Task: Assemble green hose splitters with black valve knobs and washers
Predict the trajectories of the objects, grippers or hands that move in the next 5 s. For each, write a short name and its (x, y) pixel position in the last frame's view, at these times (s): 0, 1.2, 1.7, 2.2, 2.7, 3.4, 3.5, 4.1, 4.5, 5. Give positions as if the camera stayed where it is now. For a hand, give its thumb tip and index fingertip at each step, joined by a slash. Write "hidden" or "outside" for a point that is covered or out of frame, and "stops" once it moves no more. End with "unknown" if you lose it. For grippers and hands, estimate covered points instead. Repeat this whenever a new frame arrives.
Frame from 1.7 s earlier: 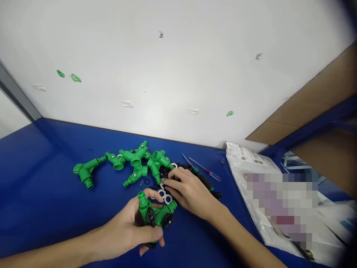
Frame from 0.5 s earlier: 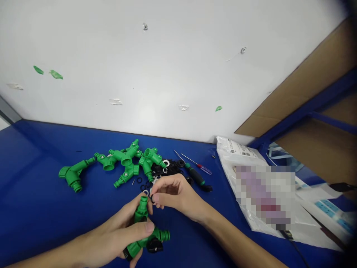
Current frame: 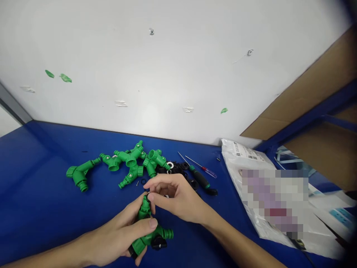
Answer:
green hose splitter with black knobs: (147, 231) (148, 240) (146, 247) (145, 250) (148, 214) (153, 227) (156, 241) (149, 216) (143, 200) (142, 196)
black rubber O-ring: (148, 195) hidden (149, 213) (148, 209) (141, 186) (143, 198) (148, 208) (140, 188) (132, 178) (130, 175)
left hand: (157, 213)/(156, 196) (161, 233)/(158, 227) (159, 250)/(160, 246) (148, 247)/(159, 248) (153, 197)/(154, 189) (152, 217)/(156, 212) (155, 229)/(159, 225) (149, 201)/(153, 201) (143, 186)/(144, 185) (140, 179)/(143, 183)
right hand: (146, 195)/(144, 194) (149, 208)/(141, 208) (150, 222)/(141, 214) (151, 214)/(149, 210) (184, 176)/(181, 175) (168, 188)/(162, 188) (155, 190)/(154, 192) (168, 187)/(169, 192) (166, 194)/(167, 194) (165, 192)/(161, 185)

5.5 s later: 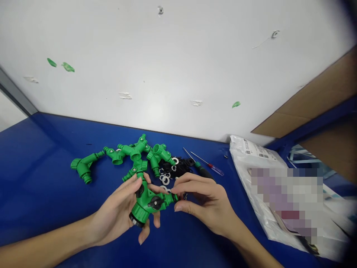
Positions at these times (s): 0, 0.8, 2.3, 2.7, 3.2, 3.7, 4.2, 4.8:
green hose splitter with black knobs: (147, 201) (142, 228) (146, 183) (148, 189) (149, 192) (154, 195) (154, 181) (146, 178)
black rubber O-ring: (142, 179) (156, 193) (132, 165) (135, 169) (136, 172) (138, 176) (135, 168) (130, 165)
black rubber O-ring: (175, 197) (167, 257) (165, 175) (169, 180) (170, 185) (178, 185) (173, 166) (161, 167)
left hand: (145, 175)/(152, 182) (149, 185)/(164, 206) (145, 170)/(143, 171) (148, 177)/(147, 177) (150, 179)/(148, 180) (145, 180)/(150, 179) (147, 174)/(147, 169) (138, 168)/(141, 157)
right hand: (172, 208)/(169, 194) outside/(158, 250) (189, 195)/(184, 197) (182, 183)/(182, 188) (183, 180)/(183, 186) (165, 202)/(160, 187) (179, 178)/(176, 181) (178, 180)/(176, 181)

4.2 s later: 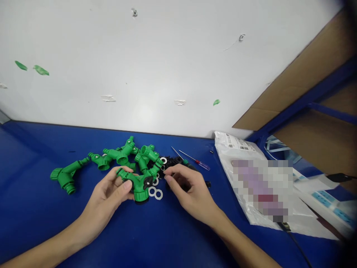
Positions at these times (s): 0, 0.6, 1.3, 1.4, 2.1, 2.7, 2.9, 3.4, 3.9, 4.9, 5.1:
green hose splitter with black knobs: (139, 183) (132, 181) (118, 202) (118, 204) (145, 193) (94, 148) (64, 137) (51, 144) stops
green hose splitter without knobs: (66, 175) (66, 175) (66, 175) (66, 175) (66, 175) (66, 175) (66, 175) (66, 175) (64, 178) (120, 186) (121, 190)
black rubber O-ring: (120, 172) (115, 169) (91, 201) (90, 205) (127, 177) hidden hidden hidden hidden hidden hidden
black rubber O-ring: (158, 166) (147, 169) (133, 172) (134, 173) (165, 177) hidden hidden hidden hidden hidden hidden
left hand: (132, 177)/(133, 172) (123, 171)/(127, 160) (125, 178)/(142, 170) (126, 178)/(142, 171) (141, 194)/(141, 178) (84, 142)/(79, 135) (53, 132)/(46, 126) (46, 140)/(42, 138) (82, 169)/(82, 164) (140, 184)/(135, 178) (134, 174)/(135, 177)
right hand: (164, 177)/(163, 180) (166, 180)/(164, 180) (167, 176)/(164, 177) (167, 176)/(163, 178) (159, 185)/(156, 186) (166, 173)/(159, 174) (166, 176)/(159, 177) (165, 181)/(158, 182) (163, 185)/(155, 190) (157, 193)/(154, 188) (154, 194)/(149, 192)

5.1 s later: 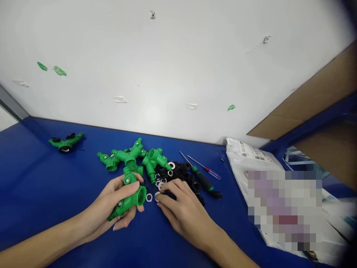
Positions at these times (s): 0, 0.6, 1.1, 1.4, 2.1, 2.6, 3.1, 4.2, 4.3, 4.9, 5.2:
green hose splitter without knobs: (129, 197) (133, 208) (135, 214) (135, 216) (134, 220) (131, 230) (133, 230) (129, 214) (123, 201) stops
large white washer: (158, 196) (160, 202) (155, 209) (150, 215) (147, 222) (145, 227) (145, 227) (138, 211) (131, 195) (133, 191) (134, 193)
left hand: (143, 180)/(142, 182) (145, 192)/(148, 187) (149, 195)/(153, 194) (147, 196)/(154, 195) (146, 201)/(155, 200) (147, 206)/(147, 224) (147, 205)/(139, 245) (138, 195)/(147, 198) (131, 182)/(139, 187) (131, 178)/(140, 182) (132, 180)/(139, 183)
right hand: (161, 201)/(155, 199) (163, 196)/(159, 198) (160, 215)/(156, 214) (160, 229)/(148, 231) (153, 239)/(137, 231) (160, 233)/(142, 235) (156, 234)/(145, 235) (166, 199)/(161, 195) (162, 197)/(157, 192) (163, 180)/(161, 173) (168, 181)/(167, 184)

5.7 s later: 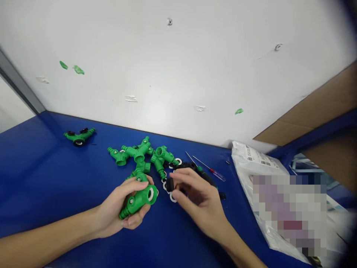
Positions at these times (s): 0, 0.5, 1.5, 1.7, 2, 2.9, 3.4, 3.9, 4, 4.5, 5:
green hose splitter without knobs: (141, 197) (141, 203) (143, 205) (146, 203) (146, 199) (146, 204) (138, 198) (134, 188) (134, 188) (143, 205) (142, 207)
black threaded adapter: (170, 185) (157, 201) (161, 204) (161, 204) (161, 200) (164, 207) (152, 197) (147, 182) (148, 183) (157, 201) (156, 203)
small white washer: (156, 192) (156, 192) (156, 192) (156, 192) (156, 192) (156, 192) (159, 193) (162, 195) (165, 192) (160, 202) (158, 200)
left hand: (149, 180)/(153, 182) (153, 184)/(154, 187) (155, 181)/(151, 191) (160, 188)/(152, 194) (157, 183)/(152, 191) (157, 200)/(150, 197) (150, 179)/(149, 185) (147, 172)/(146, 174) (148, 174)/(146, 176) (157, 189)/(152, 191) (157, 189)/(153, 196)
right hand: (172, 190)/(168, 176) (163, 211)/(156, 195) (167, 210)/(153, 204) (161, 212)/(157, 200) (182, 203)/(161, 187) (160, 215)/(156, 204) (168, 191)/(163, 191) (163, 196)/(160, 196) (166, 195)/(162, 196) (169, 212)/(158, 214) (168, 212)/(155, 208)

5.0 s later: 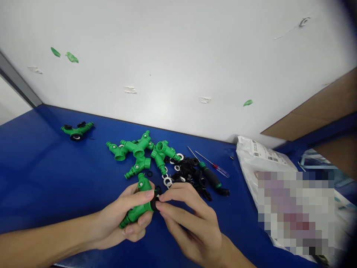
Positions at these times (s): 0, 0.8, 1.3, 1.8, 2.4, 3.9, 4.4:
green hose splitter without knobs: (141, 205) (140, 214) (140, 210) (137, 205) (134, 196) (148, 224) (146, 212)
black threaded adapter: (156, 200) (156, 215) (154, 209) (151, 202) (146, 194) (162, 237) (163, 220)
small white washer: (158, 198) (158, 211) (154, 209) (151, 200) (145, 193) hidden hidden
left hand: (157, 187)/(152, 192) (154, 195)/(155, 200) (152, 194)/(157, 208) (148, 186)/(154, 194) (141, 179)/(150, 183) (161, 207)/(157, 213) (158, 193)/(155, 202)
right hand: (168, 210)/(154, 207) (170, 231)/(155, 227) (163, 231)/(148, 228) (164, 228)/(148, 217) (191, 184)/(185, 180) (156, 239)/(161, 224) (186, 180)/(180, 178)

